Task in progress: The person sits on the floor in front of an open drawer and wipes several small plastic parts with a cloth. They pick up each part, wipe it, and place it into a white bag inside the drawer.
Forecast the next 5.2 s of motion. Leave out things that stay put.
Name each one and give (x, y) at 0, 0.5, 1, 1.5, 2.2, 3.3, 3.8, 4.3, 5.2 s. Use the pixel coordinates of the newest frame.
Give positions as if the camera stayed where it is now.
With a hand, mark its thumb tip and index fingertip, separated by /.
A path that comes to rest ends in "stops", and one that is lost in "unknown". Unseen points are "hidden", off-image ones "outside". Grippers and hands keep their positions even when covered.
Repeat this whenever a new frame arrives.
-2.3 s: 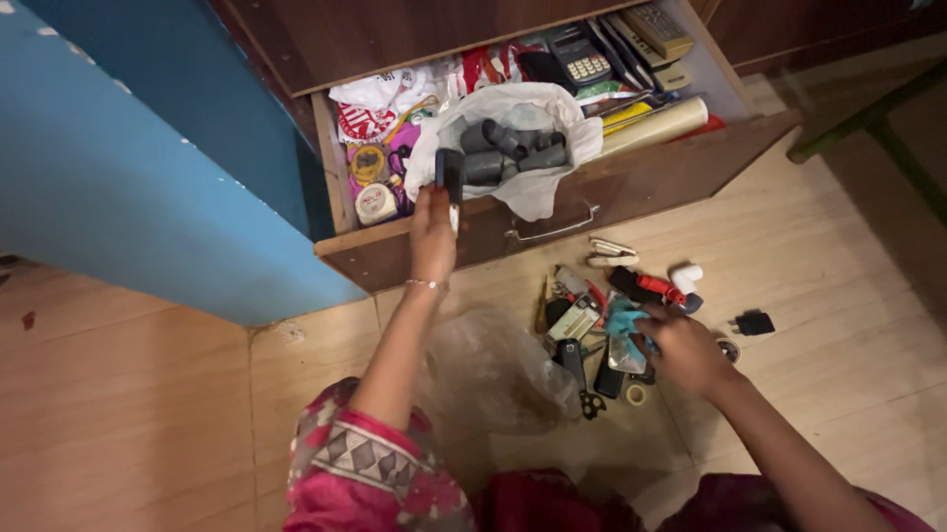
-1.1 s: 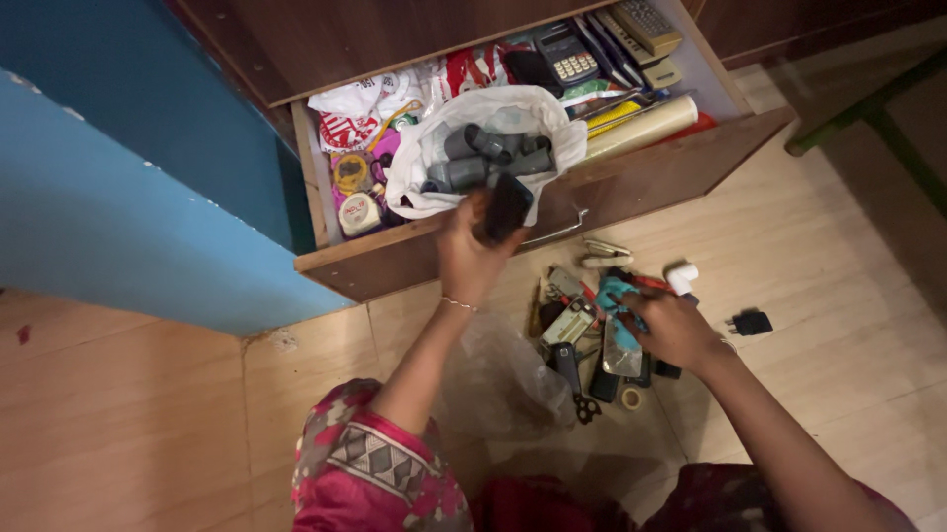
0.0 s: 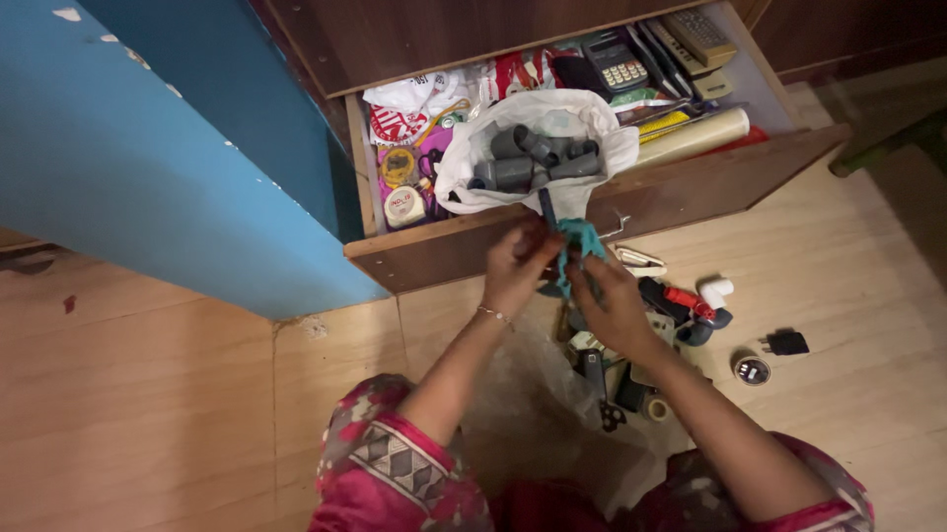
teal cloth: (579, 242) (588, 253) (616, 273) (586, 340) (788, 407) (909, 390) (880, 375) (819, 325) (646, 297)
flat black phone case: (547, 211) (561, 227) (598, 287) (575, 267) (597, 317) hidden (627, 369) stops
grey pipe elbow: (692, 334) (692, 334) (692, 334) (692, 334) (692, 334) (692, 334) (704, 333) (717, 344) hidden
left hand: (556, 240)/(554, 235) (569, 257)/(561, 248) (609, 323)/(591, 274) (588, 291)/(567, 259) (610, 343)/(589, 305) (669, 344)/(659, 310) (694, 333)/(691, 329) (709, 359)/(708, 349) (644, 328)/(615, 280)
right hand: (572, 272)/(569, 265) (585, 258)/(583, 250) (632, 242)/(620, 241) (601, 327)/(588, 301) (789, 371)/(793, 342) (874, 344)/(894, 325) (887, 327)/(875, 318) (832, 317)/(831, 298) (674, 302)/(686, 307)

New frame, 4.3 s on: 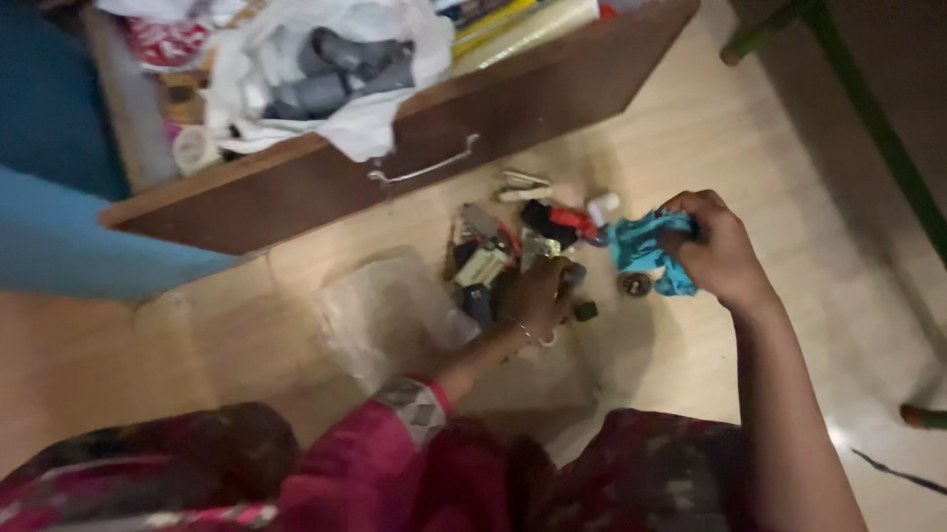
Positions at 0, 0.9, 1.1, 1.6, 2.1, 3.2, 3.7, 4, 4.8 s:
teal cloth: (651, 247) (434, 244) (420, 239) (399, 206) (464, 222) (412, 206) (376, 198) (403, 223) (350, 244)
grey pipe elbow: (571, 275) hidden hidden hidden hidden (398, 190) (377, 178) (395, 195) (323, 199)
left hand: (563, 291)/(565, 281) (449, 276)/(427, 224) (439, 269)/(416, 258) (379, 238)/(358, 212) (412, 232)/(399, 216) (370, 160)/(386, 157) (360, 149)/(381, 160) (382, 164)/(394, 171) (350, 185)/(339, 191)
right hand: (663, 238)/(663, 216) (465, 247)/(469, 253) (435, 227)/(428, 230) (400, 209)/(405, 207) (466, 152)/(469, 149) (405, 172)/(411, 171) (372, 199)/(371, 174) (402, 184)/(399, 174) (352, 269)/(336, 246)

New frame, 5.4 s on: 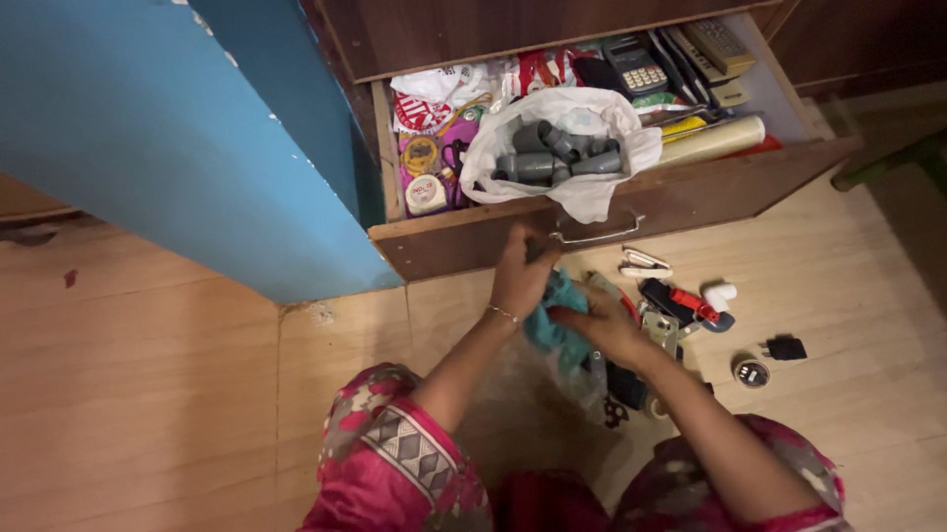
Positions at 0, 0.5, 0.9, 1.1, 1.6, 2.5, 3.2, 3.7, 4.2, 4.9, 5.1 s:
teal cloth: (558, 315) (560, 303) (583, 318) (566, 292) (581, 315) (591, 270) (586, 322) (607, 286) (610, 255) (635, 249) (586, 286)
grey pipe elbow: (537, 248) (543, 248) (558, 255) (549, 255) (560, 246) (566, 274) (552, 256) (578, 280) (575, 256) (584, 256) (564, 283)
left hand: (560, 247)/(543, 237) (565, 241)/(538, 240) (581, 250)/(561, 245) (568, 243)/(551, 240) (582, 241)/(560, 231) (579, 292)/(567, 263) (554, 288)/(577, 270) (585, 297)/(585, 266) (588, 257)/(569, 247) (558, 250)/(567, 250) (568, 249)/(570, 248)
right hand: (561, 318)/(550, 299) (549, 334)/(553, 305) (572, 295)/(563, 306) (568, 315)/(563, 306) (578, 295)/(569, 292) (592, 291)/(580, 275) (576, 328)/(567, 312) (597, 292)/(593, 283) (610, 276)/(606, 244) (627, 254)/(629, 234) (590, 283)/(587, 273)

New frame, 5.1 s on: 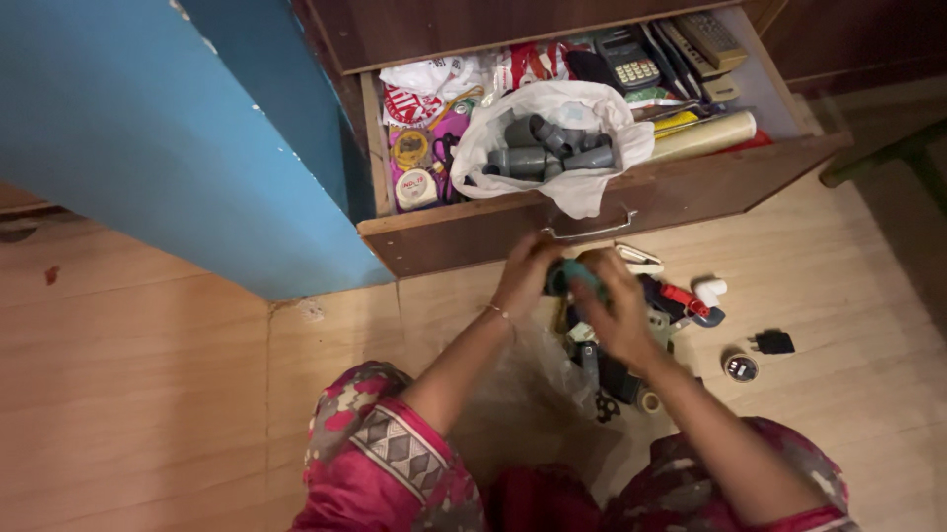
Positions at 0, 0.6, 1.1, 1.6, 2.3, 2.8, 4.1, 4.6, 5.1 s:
teal cloth: (579, 279) (577, 315) (562, 288) (571, 347) (572, 333) (605, 315) (616, 355) (603, 295) (613, 322)
grey pipe elbow: (556, 276) (564, 276) (545, 253) (557, 254) hidden hidden hidden (577, 291) (573, 269)
left hand: (561, 241)/(562, 241) (557, 239)/(557, 241) (543, 230)/(536, 239) (579, 249)/(564, 242) (572, 256)/(557, 250) (572, 242)/(559, 215) (572, 303)/(599, 279) (564, 308)/(582, 278) (567, 284)/(580, 255)
right hand: (582, 277)/(580, 266) (589, 276)/(591, 270) (574, 300)/(560, 262) (572, 319)/(557, 291) (583, 317)/(561, 297) (595, 304)/(592, 281) (579, 308)/(580, 305) (607, 319)/(585, 290) (612, 297)/(611, 258)

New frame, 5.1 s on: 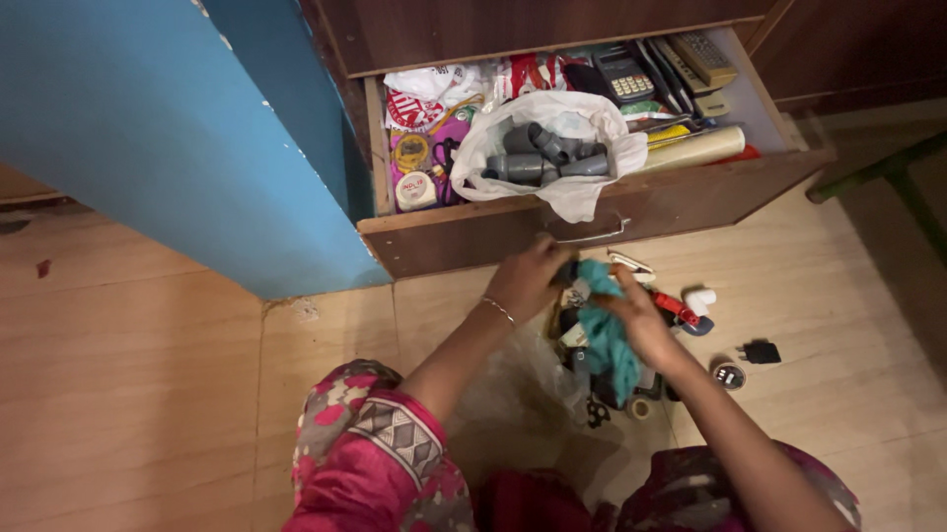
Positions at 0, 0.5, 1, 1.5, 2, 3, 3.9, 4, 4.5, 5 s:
teal cloth: (605, 325) (580, 345) (596, 288) (578, 314) (603, 330) (573, 310) (597, 275) (590, 299) (619, 316) (693, 317)
grey pipe elbow: (567, 272) (564, 264) (562, 257) (553, 261) (565, 260) (559, 257) (558, 250) (568, 248) (543, 211) (533, 149)
left hand: (561, 287)/(574, 258) (568, 295)/(583, 282) (578, 272)/(566, 243) (565, 274)/(566, 248) (572, 279)/(567, 246) (549, 272)/(567, 249) (580, 267)/(564, 242) (590, 262)/(571, 233) (549, 226)/(538, 188) (552, 161)/(531, 150)
right hand: (604, 301)/(604, 262) (576, 320)/(561, 295) (594, 280)/(595, 267) (569, 298)/(570, 269) (597, 257)/(577, 276) (569, 305)/(569, 284) (604, 293)/(599, 246) (589, 292)/(585, 255) (619, 290)/(607, 277) (697, 288)/(690, 274)

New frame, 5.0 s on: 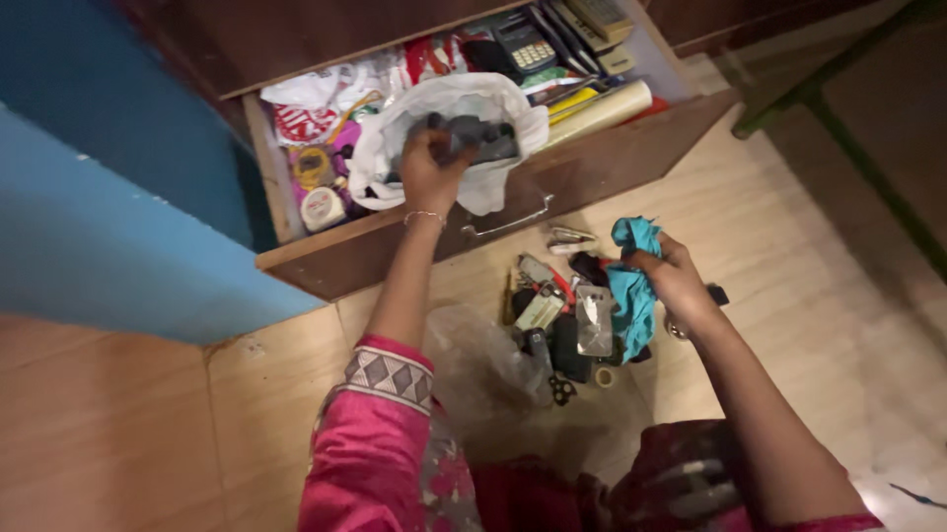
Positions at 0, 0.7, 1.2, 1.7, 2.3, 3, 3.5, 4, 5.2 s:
teal cloth: (633, 287) (792, 315) (806, 361) (799, 325) (773, 323) (685, 308) (523, 272) (543, 318) (555, 353)
white pipe elbow: (650, 262) (650, 262) (650, 262) hidden hidden (591, 288) (497, 236) (495, 225) hidden
left hand: (470, 154)/(447, 146) (590, 272)/(572, 264) (624, 348)/(635, 333) (678, 276)/(684, 259) (671, 329)/(668, 317) (601, 317)/(592, 275) (509, 282)/(512, 242) (491, 257)/(511, 234) (527, 240)/(510, 266)
right hand: (632, 257)/(625, 244) (790, 283)/(780, 274) (761, 298)/(775, 315) (754, 279)/(764, 284) (729, 281)/(737, 283) (664, 288)/(650, 253) (520, 291)/(517, 270) (526, 267)/(517, 262) (508, 322)/(502, 314)

